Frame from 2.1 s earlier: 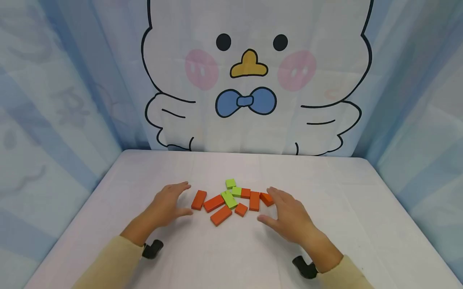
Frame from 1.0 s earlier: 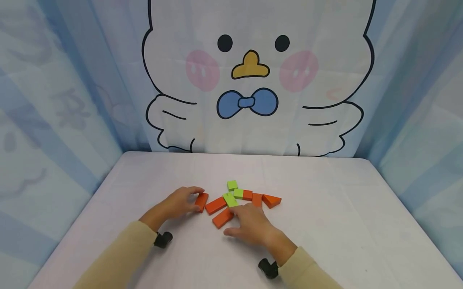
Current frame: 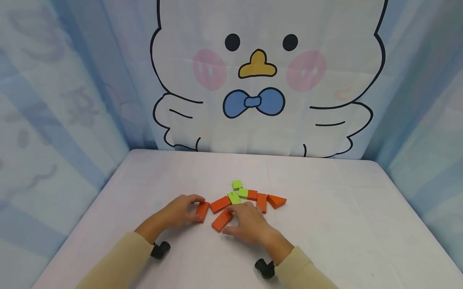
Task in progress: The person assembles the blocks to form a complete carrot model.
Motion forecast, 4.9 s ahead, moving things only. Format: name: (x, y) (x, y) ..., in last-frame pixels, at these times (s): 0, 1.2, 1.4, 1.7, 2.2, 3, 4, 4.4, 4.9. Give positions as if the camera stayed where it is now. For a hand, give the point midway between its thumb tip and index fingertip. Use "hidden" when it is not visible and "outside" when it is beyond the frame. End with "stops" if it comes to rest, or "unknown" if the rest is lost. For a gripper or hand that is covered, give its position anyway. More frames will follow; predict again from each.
orange rectangular block: (202, 211) (205, 229) (207, 232) (207, 234) (206, 235) (203, 237) stops
orange rectangular block: (222, 220) (216, 230) (217, 232) (218, 235) (217, 235) (214, 238) stops
left hand: (207, 209) (211, 227) (212, 230) (213, 231) (213, 232) (210, 234) stops
right hand: (225, 219) (217, 227) (219, 228) (219, 231) (219, 232) (215, 234) (255, 209) (262, 211) (264, 211)

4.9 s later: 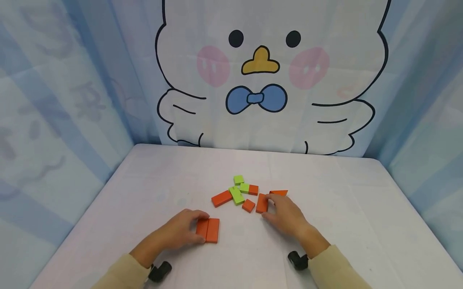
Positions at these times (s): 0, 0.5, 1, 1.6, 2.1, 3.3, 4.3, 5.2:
orange rectangular block: (202, 230) (203, 230) (205, 231) (213, 231) (221, 233) stops
orange rectangular block: (213, 230) (213, 230) (216, 231) (224, 232) (232, 233) stops
orange rectangular block: (263, 203) (263, 209) (258, 225) (248, 231) (244, 233) stops
left hand: (210, 228) (210, 228) (214, 229) (222, 230) (229, 231) (229, 232) (225, 213) (221, 195)
right hand: (265, 206) (266, 208) (259, 224) (250, 231) (246, 232) stops

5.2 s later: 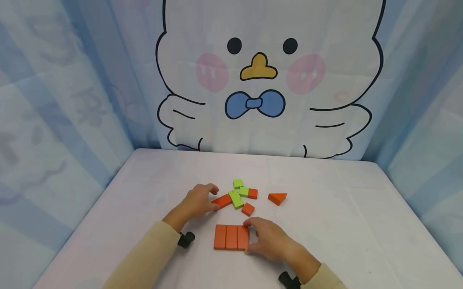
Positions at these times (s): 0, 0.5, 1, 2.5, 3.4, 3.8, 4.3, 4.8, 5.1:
green rectangular block: (237, 199) (237, 199) (237, 199) (236, 199) (237, 210) (234, 215) (234, 218) stops
left hand: (221, 199) (221, 201) (223, 206) (234, 195) (232, 206) (232, 209) (233, 214) (232, 217) (234, 219)

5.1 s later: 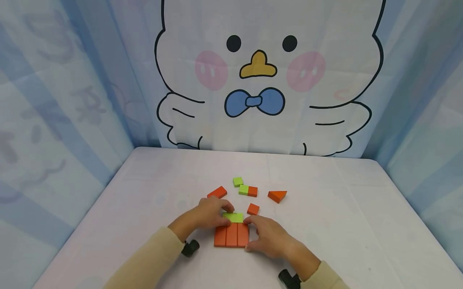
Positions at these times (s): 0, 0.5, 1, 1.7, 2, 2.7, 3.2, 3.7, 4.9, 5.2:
green square block: (244, 189) (244, 189) (244, 189) (240, 192) (243, 198) (245, 206) stops
orange square block: (253, 210) (253, 210) (256, 201) hidden hidden hidden hidden hidden hidden (257, 199)
right hand: (245, 234) (244, 232) (249, 210) (242, 195) (245, 198) (245, 205) (245, 204) (246, 205) (246, 208) (248, 220)

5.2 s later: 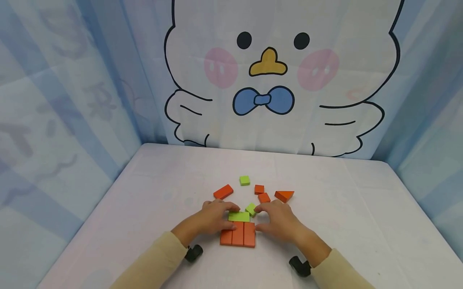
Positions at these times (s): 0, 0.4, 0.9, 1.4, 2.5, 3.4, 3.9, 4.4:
green square block: (245, 181) (245, 181) (245, 181) (245, 181) (245, 181) (245, 185) (245, 190) (239, 199)
left hand: (240, 218) (240, 218) (240, 218) (240, 218) (245, 179) (243, 182) (245, 188) (238, 198)
right hand: (255, 219) (253, 232) (253, 232) (249, 228) stops

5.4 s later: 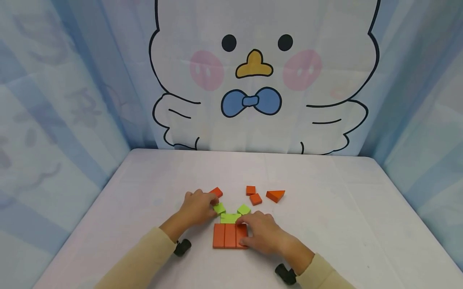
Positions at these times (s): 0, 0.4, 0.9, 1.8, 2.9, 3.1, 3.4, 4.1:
right hand: (239, 232) (239, 232) (239, 232) (239, 232) (239, 231) (239, 231) (239, 227) (255, 209)

